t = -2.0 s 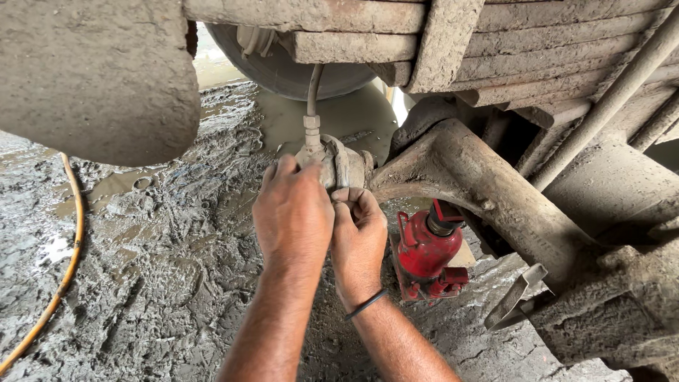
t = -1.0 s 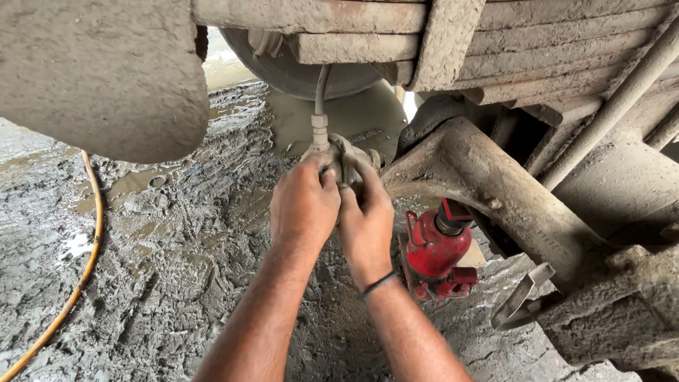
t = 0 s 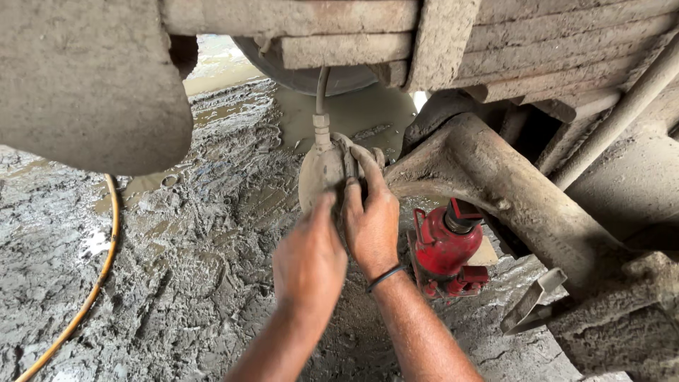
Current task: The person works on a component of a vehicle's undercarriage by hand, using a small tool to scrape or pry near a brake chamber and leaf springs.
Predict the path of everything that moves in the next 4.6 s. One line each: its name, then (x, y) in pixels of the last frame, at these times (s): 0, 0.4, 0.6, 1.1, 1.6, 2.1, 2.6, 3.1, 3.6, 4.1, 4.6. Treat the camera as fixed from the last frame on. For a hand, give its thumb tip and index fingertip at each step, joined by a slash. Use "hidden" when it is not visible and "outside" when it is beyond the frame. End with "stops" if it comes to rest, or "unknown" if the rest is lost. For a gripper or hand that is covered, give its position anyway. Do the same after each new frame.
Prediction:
thin metal scraper blade: (331, 192) (331, 189) (334, 200) (336, 219) (326, 196) (328, 201) (330, 217) (327, 176) (331, 175) (326, 166) (321, 180)
left hand: (326, 214)/(329, 192) (325, 218)/(327, 194) (333, 226)/(333, 204) (329, 251)/(328, 230) (325, 236)/(322, 215) (327, 233)/(326, 214) (331, 245)/(324, 219) (333, 216)/(322, 187) (337, 211)/(327, 180) (330, 202)/(321, 172) (322, 188)/(313, 161)

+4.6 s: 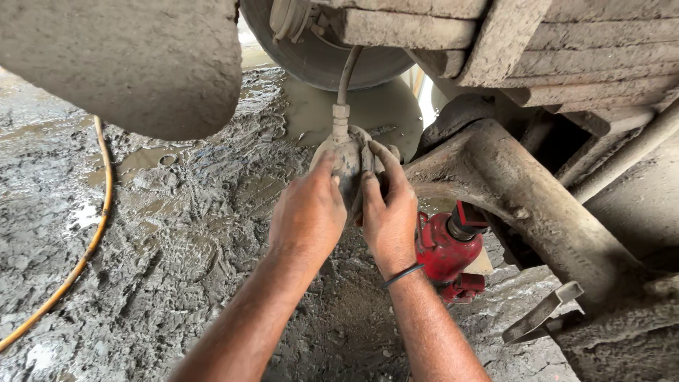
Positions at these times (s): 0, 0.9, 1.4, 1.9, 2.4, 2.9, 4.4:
left hand: (337, 182)/(329, 153) (347, 186)/(347, 160) (340, 174)/(336, 150) (341, 194)/(336, 159) (344, 198)/(338, 166) (341, 205)/(334, 157) (340, 183)/(343, 149)

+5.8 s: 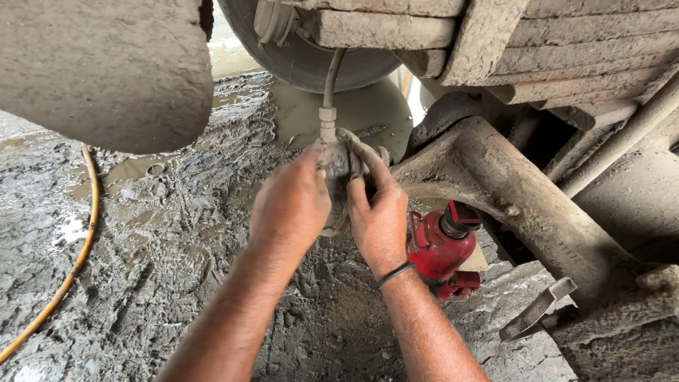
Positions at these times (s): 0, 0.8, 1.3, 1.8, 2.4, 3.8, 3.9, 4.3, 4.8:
thin metal scraper blade: (326, 169) hidden hidden hidden (331, 166) (342, 191) (340, 182) (342, 172) (337, 171)
left hand: (323, 175)/(317, 156) (336, 191)/(335, 175) (331, 181)/(335, 153) (341, 172)/(338, 170) (329, 176)/(329, 152) (339, 220)/(336, 196) (337, 211)/(336, 188) (342, 211)/(338, 185) (336, 175)/(338, 166)

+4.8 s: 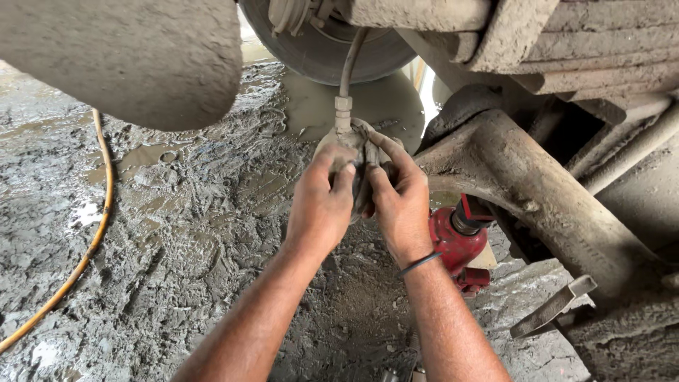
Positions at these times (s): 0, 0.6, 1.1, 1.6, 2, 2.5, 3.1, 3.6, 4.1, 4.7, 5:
thin metal scraper blade: (351, 163) (358, 168) (356, 170) (351, 168) (350, 191) (347, 191) (337, 190) (333, 173) (333, 182) (337, 171) (338, 162)
left hand: (350, 167)/(352, 159) (354, 178)/(359, 167) (357, 175)/(360, 163) (343, 180)/(350, 166) (344, 216)/(344, 201) (339, 219)/(337, 200) (336, 202)/(335, 190) (330, 182)/(331, 171) (324, 191)/(331, 179) (335, 178)/(339, 165) (334, 180)/(329, 163)
right hand: (372, 169)/(370, 134) (375, 166)/(384, 146) (373, 164)/(383, 153) (371, 163)/(382, 149) (372, 166)/(380, 152) (372, 165)/(382, 151) (373, 168)/(367, 141) (368, 172)/(361, 147) stops

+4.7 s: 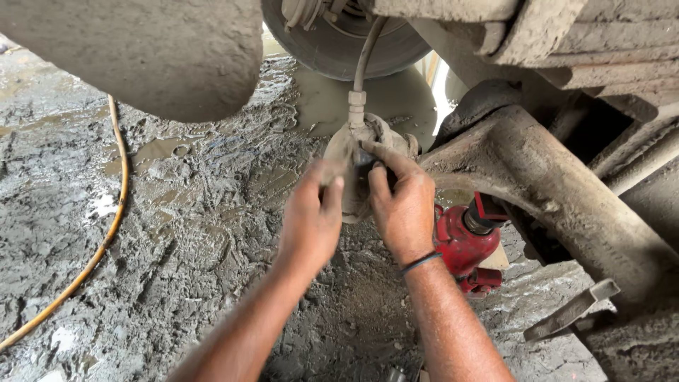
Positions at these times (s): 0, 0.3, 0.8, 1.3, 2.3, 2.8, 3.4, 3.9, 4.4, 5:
thin metal scraper blade: (346, 170) (346, 161) (349, 167) (360, 145) (356, 179) (344, 225) (351, 213) (385, 163) (376, 169) (378, 176)
left hand: (344, 177)/(347, 164) (342, 179)/(337, 162) (343, 183)/(335, 160) (349, 171)/(351, 133) (350, 211)/(351, 186) (349, 229)/(340, 218) (348, 221)/(345, 217) (305, 191)/(330, 204) (342, 226)/(331, 212) (341, 230)/(329, 206)
right hand: (377, 167)/(371, 144) (373, 169)/(369, 145) (373, 171)/(367, 145) (372, 171)/(370, 151) (377, 168)/(392, 150) (390, 162)/(390, 154) (362, 232)/(352, 203) (372, 177)/(378, 179) (356, 187)/(363, 174) (360, 187)/(371, 180)

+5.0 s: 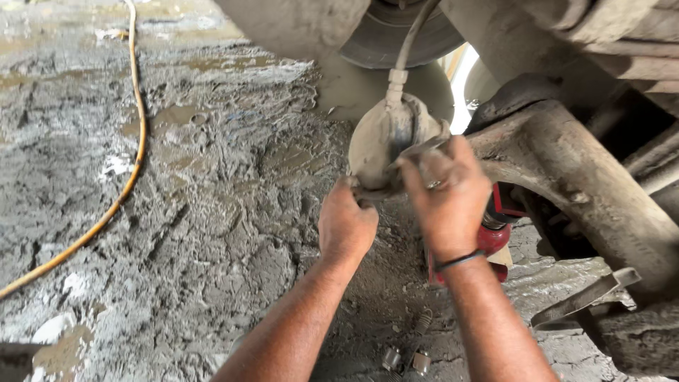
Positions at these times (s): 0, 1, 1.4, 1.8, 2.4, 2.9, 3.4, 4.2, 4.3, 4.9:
thin metal scraper blade: (418, 152) (415, 152) (392, 165) (373, 183) (376, 186) (362, 188) (364, 186) (368, 181) (366, 179) (389, 171)
left hand: (368, 203)/(358, 179) (367, 202)/(355, 182) (361, 201)/(357, 182) (351, 196)/(343, 180) (346, 188)/(347, 184) (352, 191)/(353, 188) (367, 193)/(363, 185) (350, 182)/(368, 152) (351, 183)/(367, 151) (355, 176)/(365, 149)
right hand: (399, 161)/(411, 155) (399, 160)/(406, 152) (385, 173)/(392, 167) (380, 184)/(384, 178) (384, 187)/(392, 180) (370, 192)/(376, 185) (380, 194)/(379, 181) (387, 192)/(374, 181) (382, 192)/(375, 184) (418, 180)/(427, 165)

